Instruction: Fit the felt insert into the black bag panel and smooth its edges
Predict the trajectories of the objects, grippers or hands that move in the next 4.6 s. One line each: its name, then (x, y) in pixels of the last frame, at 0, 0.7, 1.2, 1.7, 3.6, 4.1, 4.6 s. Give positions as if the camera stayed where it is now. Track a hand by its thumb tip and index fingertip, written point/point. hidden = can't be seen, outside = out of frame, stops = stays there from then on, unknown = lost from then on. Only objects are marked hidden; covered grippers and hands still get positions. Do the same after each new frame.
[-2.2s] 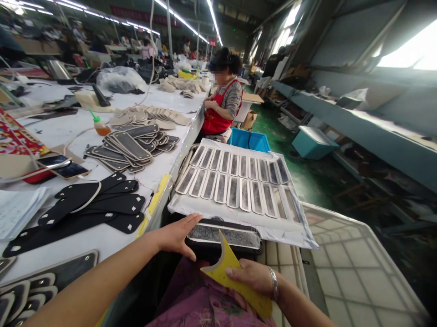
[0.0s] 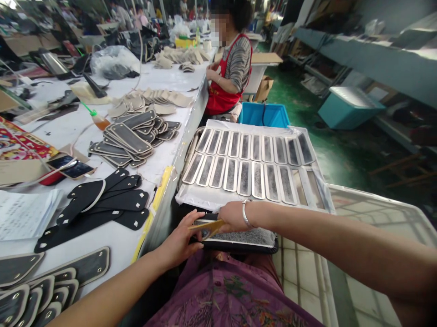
yellow plastic scraper: (210, 227) (189, 251) (186, 239) (184, 242) (203, 226) (194, 243) (196, 238)
black bag panel: (234, 246) (237, 250) (235, 227) (231, 227) (222, 258) (227, 249) (229, 246)
right hand: (223, 235)/(227, 229) (206, 243)/(202, 241) (204, 237)/(195, 236) (199, 241)/(195, 241) (202, 244)/(198, 238) (206, 247)/(203, 243) (207, 249)/(203, 243)

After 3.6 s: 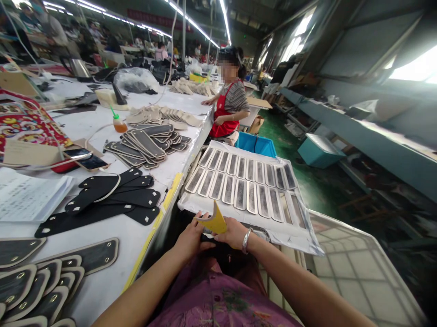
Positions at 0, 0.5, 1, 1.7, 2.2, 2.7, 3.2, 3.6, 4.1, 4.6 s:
yellow plastic scraper: (216, 223) (207, 237) (208, 233) (208, 235) (207, 229) (204, 227) (247, 238) (227, 253) (213, 244) (231, 216)
grey felt insert: (239, 233) (242, 234) (244, 232) (245, 232) (241, 229) (240, 227) (229, 228) (235, 231) (235, 227) (240, 232)
black bag panel: (230, 252) (235, 243) (237, 241) (237, 241) (232, 241) (234, 236) (229, 240) (236, 241) (234, 237) (234, 243)
left hand: (210, 246)/(208, 217) (211, 243)/(214, 234) (214, 245)/(216, 235) (213, 243)/(214, 240) (212, 241)/(212, 235) (213, 234)/(211, 232) (211, 236)/(213, 213) (209, 235)/(212, 213) (206, 229)/(211, 211) (205, 235)/(208, 213)
right hand: (215, 237)/(211, 233) (217, 240)/(214, 238) (217, 243)/(215, 237) (217, 243)/(215, 237) (214, 235)/(214, 235) (215, 233)/(214, 232) (240, 234)/(243, 243) (221, 249)/(224, 263) (209, 243)/(211, 256) (220, 217)/(218, 221)

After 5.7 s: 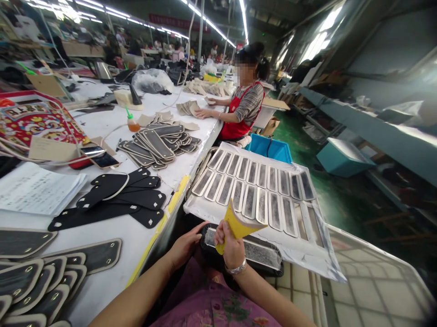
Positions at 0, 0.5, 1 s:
yellow plastic scraper: (234, 228) (206, 221) (119, 233)
black bag panel: (246, 262) (230, 241) hidden
left hand: (201, 237)/(208, 224) (204, 237)/(210, 220) outside/(130, 303)
right hand: (224, 221)/(220, 232) (195, 228)/(196, 213) (124, 251)/(126, 228)

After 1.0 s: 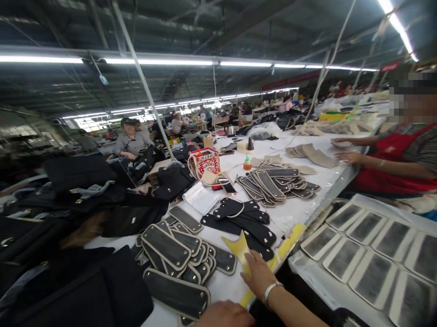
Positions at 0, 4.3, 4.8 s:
left hand: outside (360, 324)/outside (358, 325)/outside

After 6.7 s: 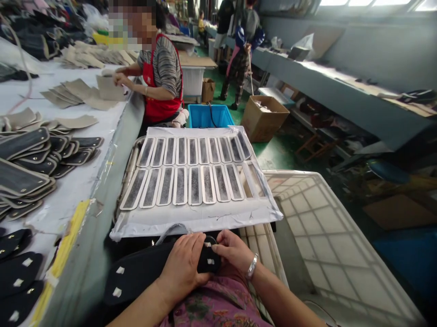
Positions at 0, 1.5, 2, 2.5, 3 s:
black bag panel with white tabs: (160, 268) hidden hidden (90, 296) (134, 282)

